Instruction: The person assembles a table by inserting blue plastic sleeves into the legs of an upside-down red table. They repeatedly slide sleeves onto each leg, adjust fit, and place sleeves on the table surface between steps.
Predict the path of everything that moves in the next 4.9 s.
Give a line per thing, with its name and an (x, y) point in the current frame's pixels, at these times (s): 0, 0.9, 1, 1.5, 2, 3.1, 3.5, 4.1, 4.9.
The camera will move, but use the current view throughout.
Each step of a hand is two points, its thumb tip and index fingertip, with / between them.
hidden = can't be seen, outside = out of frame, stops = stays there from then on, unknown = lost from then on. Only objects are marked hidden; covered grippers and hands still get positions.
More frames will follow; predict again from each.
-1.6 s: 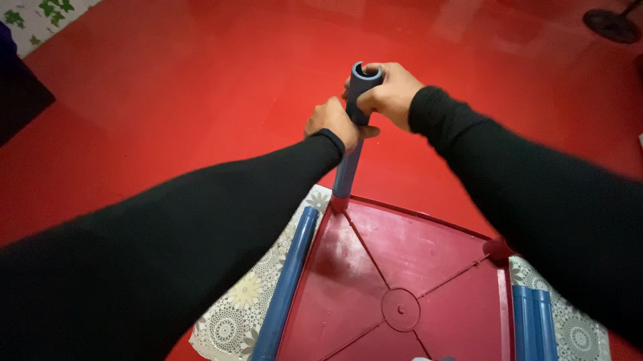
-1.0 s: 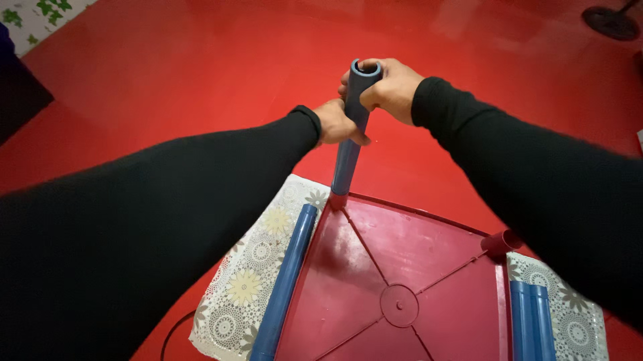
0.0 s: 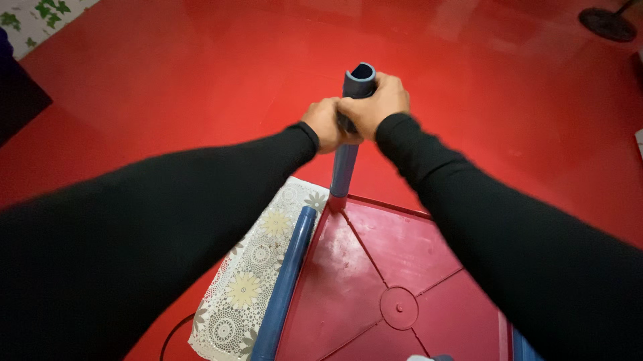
left hand: (357, 141)/(351, 119) (354, 146)/(357, 126) (352, 144)/(359, 128) (349, 140)/(350, 132) (363, 139)/(331, 126) (346, 144)/(350, 141) (361, 142)/(335, 117) (354, 149)/(327, 116) (349, 139)/(358, 132)
right hand: (343, 103)/(357, 95) (360, 112)/(351, 79) (343, 109)/(358, 74) (340, 98)/(369, 91) (357, 114)/(341, 100) (341, 102)/(374, 96) (347, 109)/(343, 95) (370, 117)/(343, 98) (340, 104)/(374, 97)

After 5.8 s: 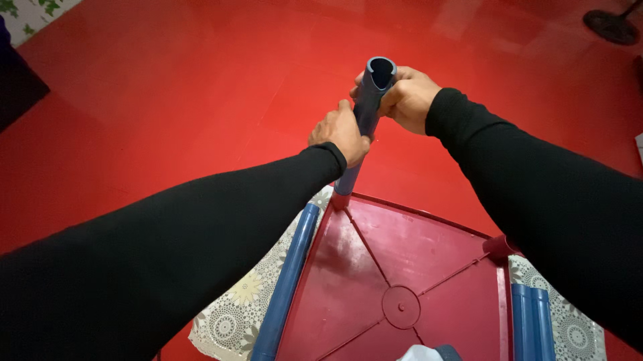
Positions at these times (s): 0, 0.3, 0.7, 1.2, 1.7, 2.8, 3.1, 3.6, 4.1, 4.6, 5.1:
left hand: (369, 140)/(344, 116) (366, 152)/(345, 104) (354, 141)/(359, 130) (365, 141)/(357, 113) (385, 133)/(342, 116) (362, 144)/(367, 123) (376, 141)/(348, 112) (359, 156)/(347, 117) (359, 147)/(366, 138) (372, 141)/(366, 116) (376, 146)/(345, 124)
right hand: (382, 108)/(360, 86) (381, 109)/(360, 85) (345, 98)/(382, 68) (352, 101)/(370, 89) (376, 113)/(354, 89) (351, 107)/(371, 101) (371, 116)/(358, 94) (374, 119)/(351, 96) (351, 107)/(382, 94) (360, 107)/(373, 99) (375, 113)/(351, 94)

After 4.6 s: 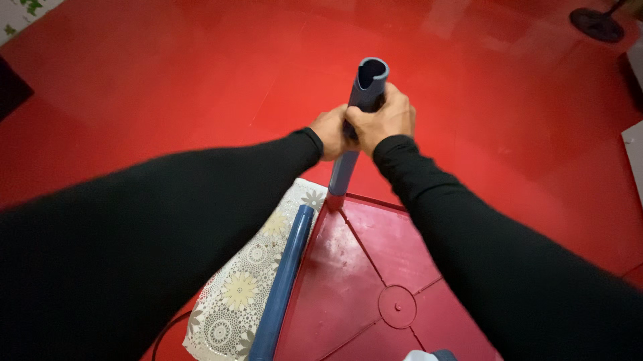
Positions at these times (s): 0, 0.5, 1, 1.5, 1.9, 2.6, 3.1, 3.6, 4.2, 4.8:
left hand: (365, 145)/(358, 119) (370, 150)/(338, 128) (352, 145)/(360, 126) (348, 142)/(347, 137) (359, 143)/(342, 130) (364, 149)/(350, 124) (344, 140)/(347, 140) (357, 146)/(339, 131) (346, 155)/(350, 128) (341, 154)/(344, 147)
right hand: (353, 111)/(365, 103) (368, 117)/(345, 99) (350, 113)/(351, 82) (347, 97)/(376, 95) (358, 109)/(349, 92) (355, 118)/(369, 75) (340, 109)/(372, 107) (364, 112)/(353, 95) (362, 118)/(362, 82) (335, 97)/(362, 92)

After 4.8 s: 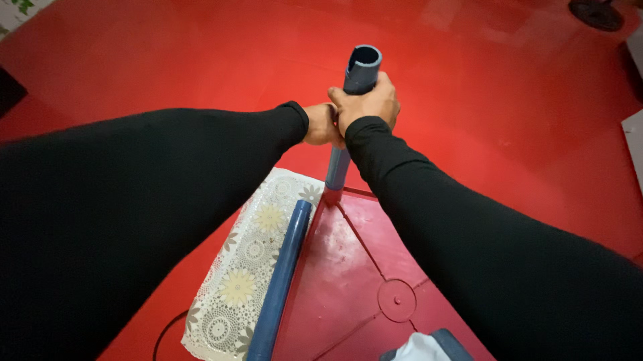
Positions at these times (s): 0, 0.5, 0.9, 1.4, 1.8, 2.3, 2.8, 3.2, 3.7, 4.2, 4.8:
blue plastic tube with notched end: (348, 124) (349, 116) (349, 119) (351, 94) (328, 177) (303, 202) (277, 225) (271, 235) (265, 255) (254, 268) (262, 270)
left hand: (341, 148)/(343, 141) (362, 135)/(337, 117) (362, 139)/(337, 124) (365, 86)/(340, 79) (344, 175)/(323, 154) (316, 186)/(298, 172) (288, 223)/(280, 216) (280, 238)/(268, 227) (269, 257)/(262, 247) (261, 268)/(248, 258) (269, 274)/(252, 263)
right hand: (333, 91)/(360, 85) (355, 100)/(343, 83) (362, 105)/(340, 78) (363, 35)/(360, 14) (350, 102)/(352, 103) (299, 165)/(305, 174) (279, 190)/(287, 204) (276, 220)/(289, 215) (265, 245)/(281, 249) (258, 250)/(273, 248) (274, 254)/(295, 244)

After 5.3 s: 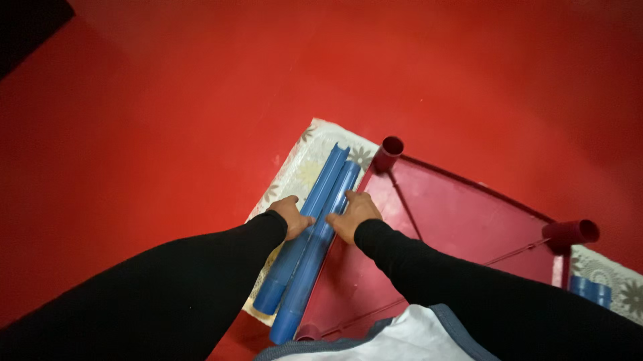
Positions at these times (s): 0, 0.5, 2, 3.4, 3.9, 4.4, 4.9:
blue plastic tube with round ends: (602, 296) (602, 296) (602, 296) (602, 296) outside outside outside
left hand: (314, 221)/(292, 197) (364, 198)/(351, 144) (589, 300)/(608, 232) outside/(573, 318) outside/(573, 347) outside/(588, 350) outside
right hand: (329, 219)/(352, 192) (367, 221)/(397, 160) (573, 313)/outside outside outside outside outside

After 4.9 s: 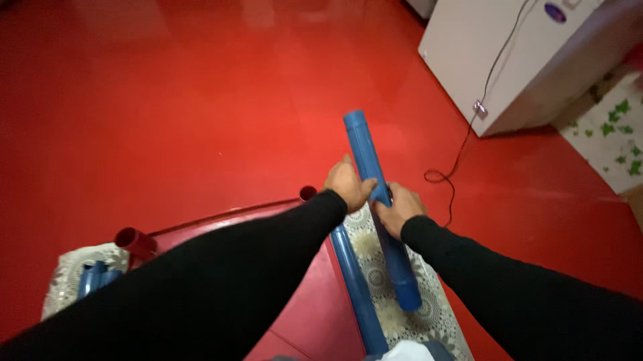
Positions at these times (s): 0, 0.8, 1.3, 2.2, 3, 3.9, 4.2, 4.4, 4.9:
blue plastic tube with round ends: (382, 206) (321, 149) (316, 146) (326, 134) (330, 135) (332, 156) (332, 161) stops
left hand: (374, 182)/(354, 166) (338, 139)/(319, 106) (329, 139)/(311, 108) (338, 128)/(325, 110) (343, 130)/(328, 112) (342, 153)/(331, 131) (346, 157)/(339, 128) (348, 151)/(349, 132) (367, 146)/(337, 124)
right hand: (374, 201)/(382, 195) (336, 155)/(331, 120) (308, 115)/(315, 90) (322, 112)/(335, 87) (328, 114)/(343, 89) (332, 142)/(346, 111) (325, 111)/(358, 103) (324, 108)/(360, 111) (352, 127)/(345, 94)

